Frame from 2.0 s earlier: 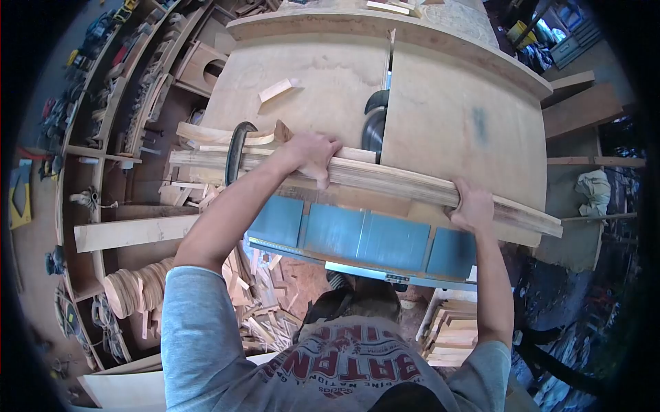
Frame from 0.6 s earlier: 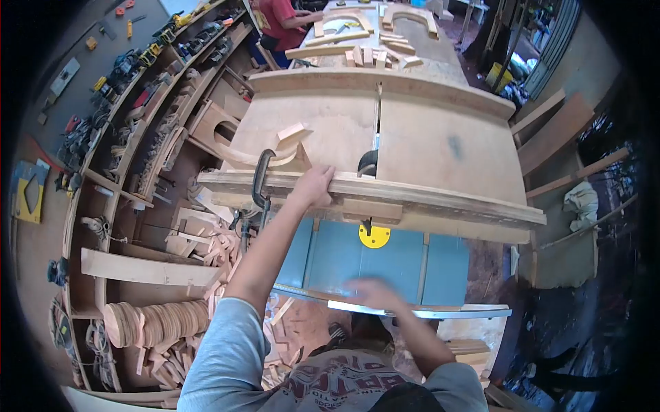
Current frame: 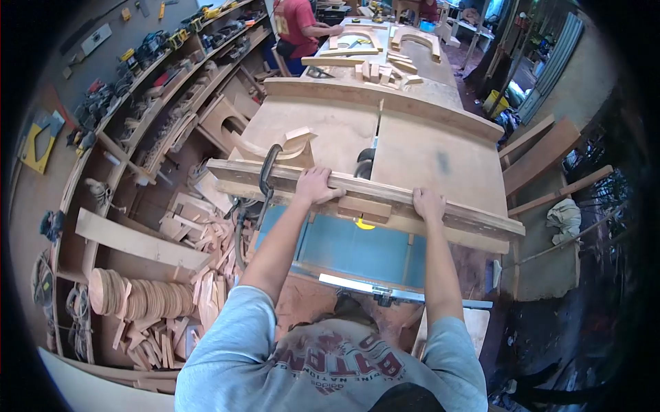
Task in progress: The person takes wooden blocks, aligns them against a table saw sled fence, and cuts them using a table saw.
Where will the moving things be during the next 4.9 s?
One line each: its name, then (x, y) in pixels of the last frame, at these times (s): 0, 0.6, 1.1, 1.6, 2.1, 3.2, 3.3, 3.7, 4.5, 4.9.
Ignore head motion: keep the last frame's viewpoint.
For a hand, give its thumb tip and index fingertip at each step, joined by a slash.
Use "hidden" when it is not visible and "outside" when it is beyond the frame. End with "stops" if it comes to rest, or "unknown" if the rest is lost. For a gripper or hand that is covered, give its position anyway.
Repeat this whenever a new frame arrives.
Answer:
plywood crosscut sled: (371, 160) (364, 198) (368, 188) stops
short angled wood block: (299, 136) (299, 136) (299, 136) (299, 136) (299, 136) (360, 178) (356, 188) (364, 217) (421, 85) (421, 85)
short pale wood block: (338, 198) (338, 225) (340, 225) (347, 224) hidden (343, 194) (353, 197) (363, 227) (399, 143) (415, 102)
left hand: (343, 194)/(328, 172) (333, 216)/(333, 211) (332, 221)/(330, 216) (332, 222)/(331, 219) (333, 224)/(333, 219) (328, 194)/(323, 188) (339, 196)/(335, 190) (332, 202)/(329, 202) (332, 214)/(329, 214) (333, 217)/(328, 217)
right hand: (416, 189)/(419, 195) (377, 228)/(375, 230) (361, 229)/(356, 227) (368, 227)/(361, 221) (287, 229)/(262, 201) (359, 196)/(366, 181) (350, 203)/(362, 187) (377, 215)/(357, 212) (391, 220)/(391, 211) (385, 304)/(395, 292)

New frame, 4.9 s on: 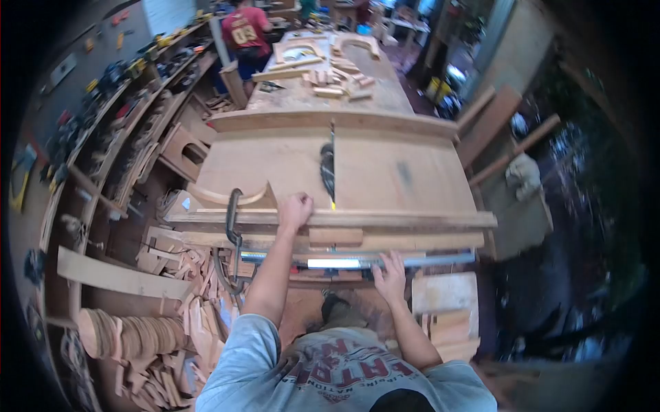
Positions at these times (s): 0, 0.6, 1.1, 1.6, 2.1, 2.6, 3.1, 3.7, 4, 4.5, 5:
long wooden block: hidden (457, 349) (461, 345) (449, 354) (456, 337) (456, 241) (384, 204) (373, 195) stops
left hand: (311, 197)/(306, 200) (312, 197)/(306, 196) (305, 201)/(294, 199) (332, 209)/(315, 213) (333, 205)/(322, 208) (365, 248)/(380, 248) (317, 204)/(334, 201) (326, 181)/(330, 193) (326, 190)/(326, 200) stops
right hand: (377, 267)/(382, 253) (407, 369)/(406, 370) (463, 341)/(464, 341) (477, 332)/(480, 332) (485, 319)/(484, 321) (510, 260)/(519, 240) (442, 223)/(436, 196) (411, 207)/(410, 193) stops

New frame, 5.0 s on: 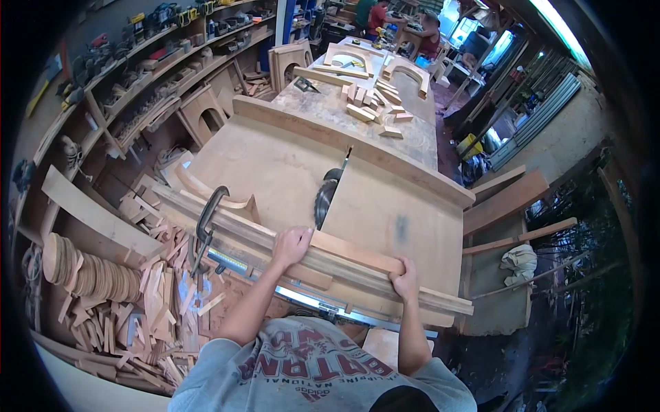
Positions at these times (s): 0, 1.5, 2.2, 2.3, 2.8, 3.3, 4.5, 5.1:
long wooden block: (356, 252) (357, 249) (350, 243) (349, 243) (347, 251) stops
left hand: (310, 230)/(305, 238) (309, 232)/(312, 221) (311, 217)/(299, 232) (311, 214)/(297, 231) (305, 237)/(309, 231) (305, 237)/(302, 239) (303, 231)/(300, 233) (244, 278)/(247, 282)
right hand: (393, 273)/(397, 259) (394, 272)/(399, 256) (398, 253)/(392, 255) (396, 251)/(389, 257) (389, 269)/(387, 257) (384, 269)/(380, 261) (380, 269)/(377, 261) (342, 283)/(343, 255)

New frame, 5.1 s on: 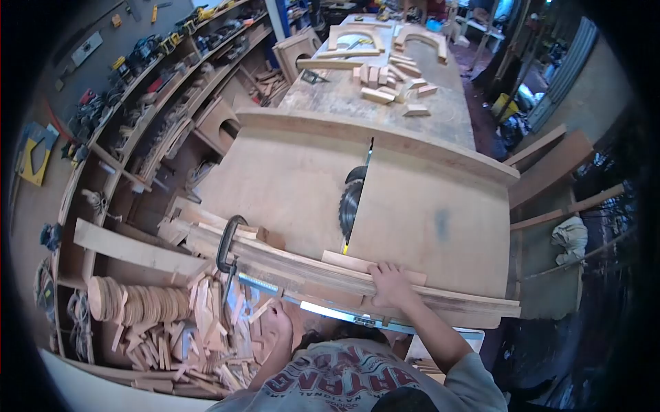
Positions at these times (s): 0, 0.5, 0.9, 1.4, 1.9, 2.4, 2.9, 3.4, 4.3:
plywood crosscut sled: (353, 216) (353, 216) (353, 216) (353, 216) (353, 216) (347, 216) (347, 190) (352, 169) (343, 220)
long wooden block: (373, 268) (369, 269) (368, 268) (366, 268) (364, 266) (365, 259) (371, 230) (377, 208) (366, 268)
left hand: (277, 298)/(281, 301) (285, 277)/(296, 279) (281, 275)/(294, 276) (273, 288)/(289, 286) (261, 292)/(242, 282) (271, 238)/(256, 218) (283, 207)/(270, 188) (295, 182)/(280, 165) (310, 256)/(306, 247)
right hand: (374, 302)/(373, 270) (375, 298)/(369, 268) (374, 300)/(368, 270) (374, 301)/(367, 271) (375, 299)/(368, 271) (378, 293)/(369, 262) (385, 262)/(375, 235) (392, 237)/(380, 215) (371, 298)/(372, 265)

